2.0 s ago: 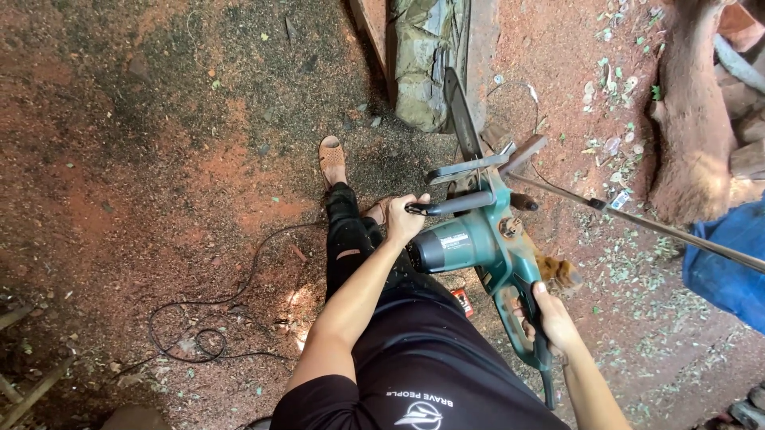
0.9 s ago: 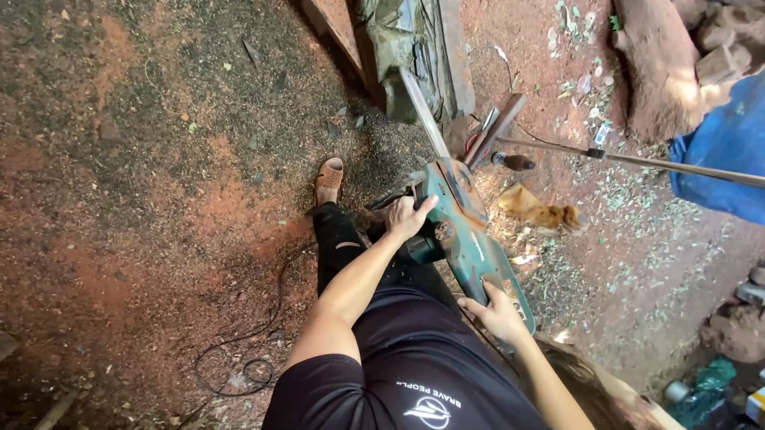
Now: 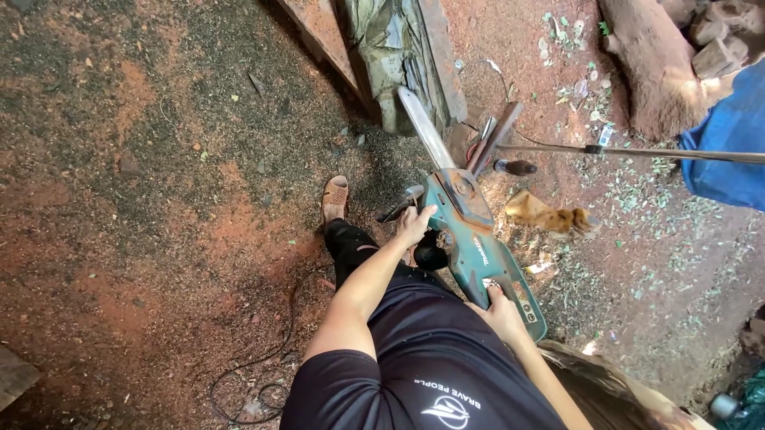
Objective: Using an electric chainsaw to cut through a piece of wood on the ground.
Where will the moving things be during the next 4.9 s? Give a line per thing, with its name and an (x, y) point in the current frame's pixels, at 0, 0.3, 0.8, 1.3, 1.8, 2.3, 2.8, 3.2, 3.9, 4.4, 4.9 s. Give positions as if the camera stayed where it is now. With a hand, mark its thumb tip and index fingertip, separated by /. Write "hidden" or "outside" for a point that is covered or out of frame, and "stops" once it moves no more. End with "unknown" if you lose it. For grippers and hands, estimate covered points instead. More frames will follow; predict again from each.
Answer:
teal electric chainsaw: (464, 229) (465, 233) (457, 238) (433, 243) (398, 210) (378, 192) (368, 190) (367, 191) (388, 199) (397, 209) (398, 213)
left hand: (434, 206)/(420, 221) (433, 209)/(420, 220) (432, 211)/(414, 219) (412, 215)/(393, 230) (387, 171)/(365, 183) (366, 150)/(347, 163) (360, 147)/(339, 159) (362, 148)/(341, 159) (371, 167)/(354, 181) (380, 175)/(364, 189) (383, 175)/(364, 190)
right hand: (464, 305)/(481, 296) (460, 304)/(479, 298) (454, 315)/(475, 301) (426, 312)/(446, 300) (374, 269)/(391, 270) (343, 248)/(355, 260) (332, 243)/(346, 256) (328, 246)/(345, 257) (352, 260)/(380, 266) (366, 272)/(387, 277) (365, 276)/(386, 281)

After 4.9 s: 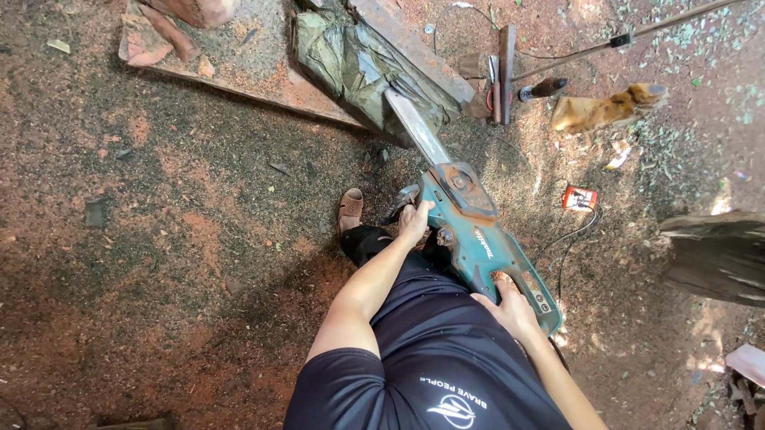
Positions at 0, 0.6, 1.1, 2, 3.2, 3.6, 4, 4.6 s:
teal electric chainsaw: (466, 223) (471, 224) (477, 223) (543, 184) (541, 143) (552, 141) (557, 153) (477, 189)
left hand: (435, 201)/(424, 217) (440, 204)/(428, 216) (447, 203)/(435, 216) (557, 182)/(532, 188) (535, 120)/(512, 128) (555, 123)/(530, 133) (574, 139)/(546, 153) (475, 166)/(461, 175)
right hand: (472, 295)/(490, 285) (480, 292)/(495, 288) (488, 294)/(504, 285) (601, 207)/(600, 227) (588, 146)/(584, 174) (597, 145)/(594, 167) (589, 159)/(588, 174) (514, 201)/(511, 227)

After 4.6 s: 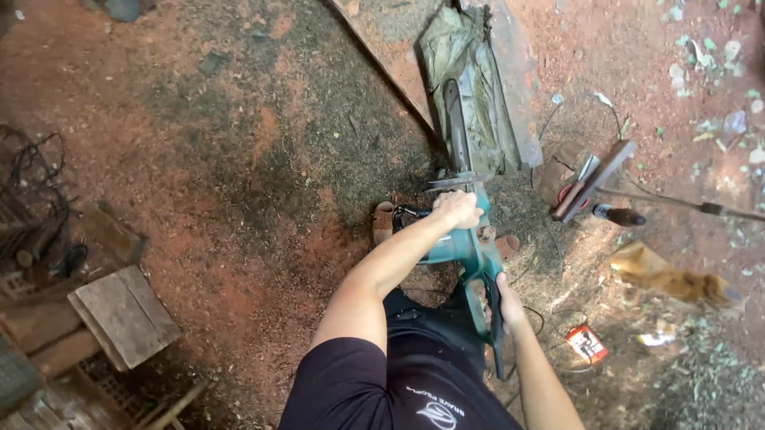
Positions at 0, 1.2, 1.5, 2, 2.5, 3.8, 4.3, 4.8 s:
teal electric chainsaw: (475, 238) (450, 253) (449, 254) (444, 249) (444, 241) (442, 235) (439, 235) (438, 252)
left hand: (482, 214)/(468, 216) (455, 232)/(436, 240) (452, 234)/(435, 239) (446, 228)/(431, 236) (444, 225)/(429, 221) (443, 216)/(429, 213) (441, 217)/(427, 213) (440, 235)/(426, 242)
right hand: (499, 273)/(482, 294) (467, 292)/(450, 312) (466, 293)/(449, 312) (459, 290)/(443, 307) (458, 280)/(442, 295) (456, 273)/(441, 287) (453, 273)/(438, 286) (450, 293)/(436, 309)

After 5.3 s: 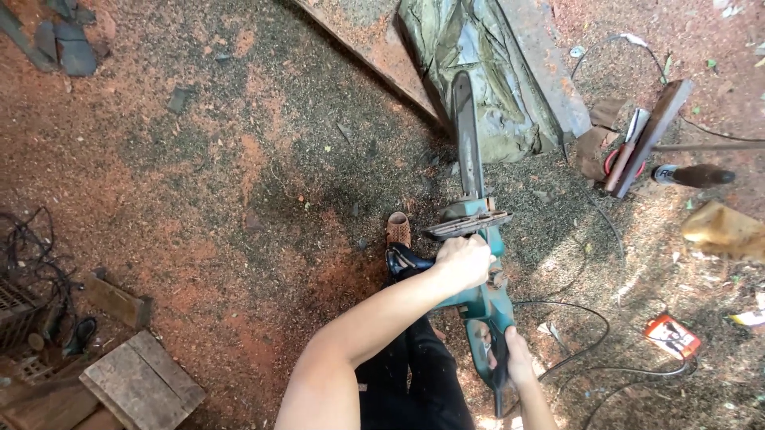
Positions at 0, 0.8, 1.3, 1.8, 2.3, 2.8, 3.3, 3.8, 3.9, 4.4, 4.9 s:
teal electric chainsaw: (484, 277) (477, 265) (475, 254) (474, 253) (475, 253) (473, 240) stops
left hand: (493, 257)/(473, 249) (491, 244)/(470, 241) (480, 234)/(459, 225) (477, 231)/(454, 229) (475, 227)/(454, 228) (474, 219)/(450, 211) (474, 228)/(449, 221) (471, 220)/(449, 216) stops
right hand: (511, 326)/(485, 344) (504, 310)/(484, 332) (501, 301)/(481, 325) (500, 297)/(484, 317) (500, 296)/(484, 318) (498, 285)/(484, 307) (495, 290)/(478, 312) (499, 287)/(484, 308) stops

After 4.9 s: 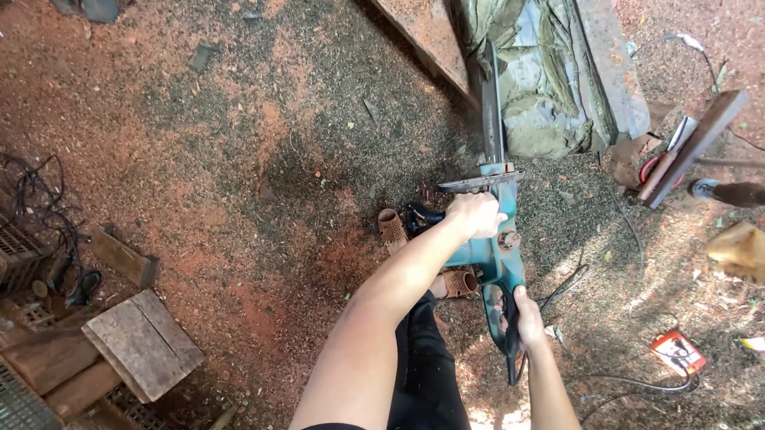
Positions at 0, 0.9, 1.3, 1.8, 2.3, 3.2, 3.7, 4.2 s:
teal electric chainsaw: (501, 239) (500, 238) (496, 240) (487, 260) (493, 253) (495, 247) stops
left hand: (506, 217)/(483, 210) (503, 217)/(482, 211) (491, 221)/(476, 211) (487, 238)/(464, 237) (492, 230)/(469, 230) (493, 226)/(472, 221) (494, 221)/(473, 217) (495, 219)/(473, 218)
right hand: (521, 285)/(501, 303) (523, 288)/(504, 305) (516, 289)/(503, 309) (507, 313)/(504, 337) (507, 309)/(495, 326) (513, 298)/(496, 315) (513, 292)/(497, 309) (512, 290)/(497, 307)

